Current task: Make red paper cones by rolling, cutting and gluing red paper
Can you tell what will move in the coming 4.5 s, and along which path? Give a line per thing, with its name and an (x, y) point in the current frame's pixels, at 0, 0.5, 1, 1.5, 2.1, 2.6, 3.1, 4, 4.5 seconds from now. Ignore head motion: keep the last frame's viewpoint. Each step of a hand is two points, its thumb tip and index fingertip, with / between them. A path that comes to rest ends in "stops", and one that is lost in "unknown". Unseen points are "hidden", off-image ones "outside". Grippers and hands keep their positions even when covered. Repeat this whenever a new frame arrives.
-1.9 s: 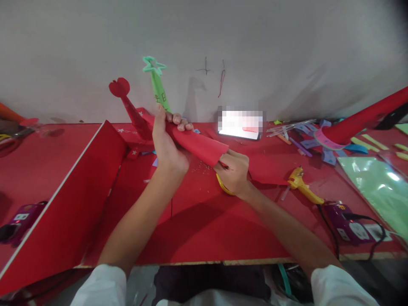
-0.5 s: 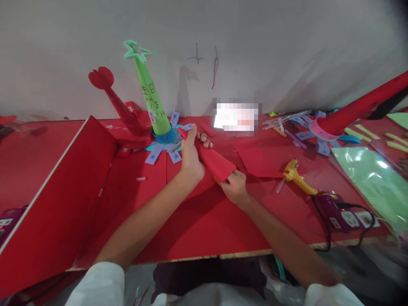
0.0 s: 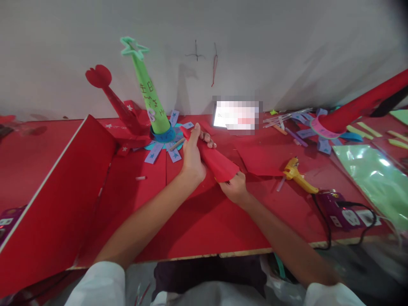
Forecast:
red paper cone: (215, 160) (216, 160) (216, 160) (217, 160) (217, 160) (197, 148) (213, 161) (224, 158) (227, 158)
left hand: (197, 117)/(201, 139) (198, 117)/(202, 138) (199, 116)/(202, 138) (204, 117)/(204, 137) (205, 115)/(204, 138) (190, 108)/(188, 125) (235, 134)/(225, 149) (226, 125)/(237, 138) (232, 141)/(236, 142)
right hand: (219, 174)/(217, 180) (219, 174)/(219, 179) (220, 174)/(220, 180) (220, 173)/(220, 177) (221, 175)/(217, 174) (240, 163)/(232, 172) (205, 176)/(209, 146) (215, 162)/(216, 151) (218, 161)/(218, 148)

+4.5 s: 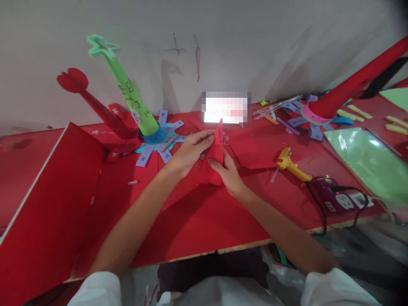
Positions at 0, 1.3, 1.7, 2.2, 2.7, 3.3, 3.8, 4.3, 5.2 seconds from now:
red paper cone: (217, 155) (220, 155) (201, 145) (200, 145) (197, 138) (197, 149) (206, 163) (207, 158) (195, 163)
left hand: (218, 137)/(224, 138) (226, 160)/(232, 154) (191, 114)/(184, 115) (185, 118)/(180, 126) (179, 109)/(171, 116) (190, 116)/(182, 122) (206, 138)/(202, 138) (210, 144)/(206, 143) (186, 168)/(178, 162)
right hand: (208, 158)/(207, 146) (213, 160)/(217, 146) (227, 150)/(217, 142) (216, 154)/(214, 146) (230, 142)/(220, 137) (231, 142)/(214, 148) (201, 163)/(203, 153) (204, 168)/(203, 153) (211, 162)/(201, 155)

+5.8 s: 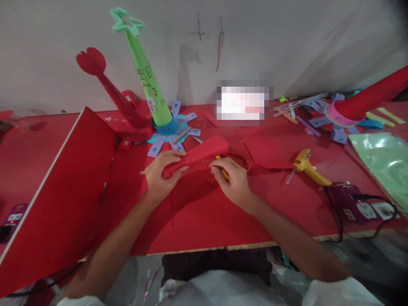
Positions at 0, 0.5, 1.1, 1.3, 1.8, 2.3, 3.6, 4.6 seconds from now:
red paper cone: (201, 154) (227, 158) (225, 152) (224, 152) (209, 141) (209, 141) (185, 146) (188, 151)
left hand: (187, 166)/(180, 162) (198, 174)/(197, 175) (202, 174)/(200, 176) (205, 176)/(200, 175) (197, 169)/(192, 171) (200, 173)/(199, 175) (198, 167)/(192, 156) (203, 171)/(191, 157)
right hand: (214, 168)/(210, 169) (219, 163)/(211, 153) (213, 160)/(215, 150) (212, 159)/(214, 154) (208, 162)/(210, 162) (202, 170)/(202, 170) (201, 175)/(204, 177) (206, 177)/(208, 181)

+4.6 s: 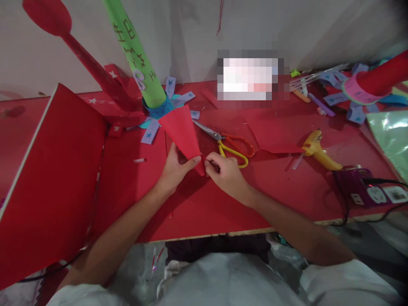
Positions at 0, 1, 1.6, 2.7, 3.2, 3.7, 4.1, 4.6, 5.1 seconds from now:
red paper cone: (184, 136) (187, 134) (187, 134) (202, 146) (202, 146) (202, 146) (202, 146) hidden hidden
yellow hot glue gun: (317, 150) (315, 146) (319, 146) (235, 189) (230, 187) (230, 188) (233, 189) (241, 189) (294, 171)
left hand: (202, 157)/(189, 143) (199, 156)/(186, 137) (199, 155)/(186, 137) (202, 169)/(190, 136) stops
right hand: (206, 164)/(208, 169) (313, 157)/(320, 145) (321, 158)/(328, 148) (249, 184)/(236, 182) (242, 181)/(236, 184) (242, 179)/(239, 186) (244, 182)/(235, 183) (248, 186)/(234, 181) (297, 184)/(294, 168)

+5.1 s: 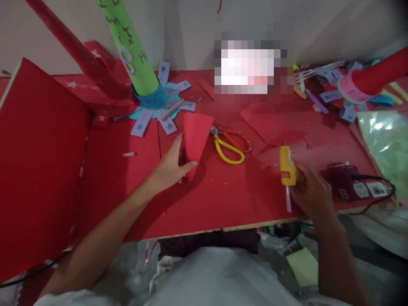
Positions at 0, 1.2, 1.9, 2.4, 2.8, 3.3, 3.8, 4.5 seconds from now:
red paper cone: hidden (207, 146) (207, 160) (205, 152) (208, 139) (206, 136) (206, 135) (230, 135)
yellow hot glue gun: (288, 167) (314, 160) stops
right hand: (290, 180)/(288, 165) (233, 146)/(226, 124) (216, 155)/(202, 153) (221, 149)/(207, 139) (218, 145)/(207, 126) (215, 143)/(206, 123) (212, 145)/(202, 119) (225, 128)/(221, 112)

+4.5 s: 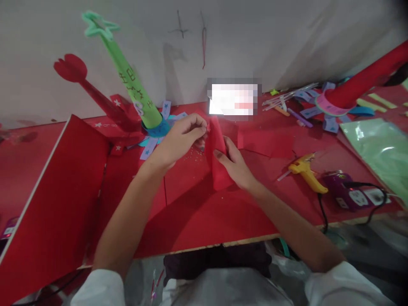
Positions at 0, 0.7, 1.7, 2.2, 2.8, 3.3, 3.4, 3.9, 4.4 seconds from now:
red paper cone: (218, 156) (220, 153) (221, 155) (221, 155) (223, 155) (225, 156) stops
left hand: (206, 130)/(204, 133) (202, 115)/(201, 125) (221, 136)/(213, 146) (219, 140)/(216, 142) (220, 140)/(216, 144) (221, 145)/(217, 151) (221, 146)/(220, 150) (222, 147)/(223, 152) (223, 150)/(224, 156)
right hand: (215, 150)/(211, 136) (218, 152)/(212, 136) (220, 146)/(221, 127) (218, 150)/(225, 122) (217, 150)/(229, 118) (220, 149)/(228, 119) (221, 148)/(228, 119) (217, 151)/(228, 119) (219, 151)/(225, 122)

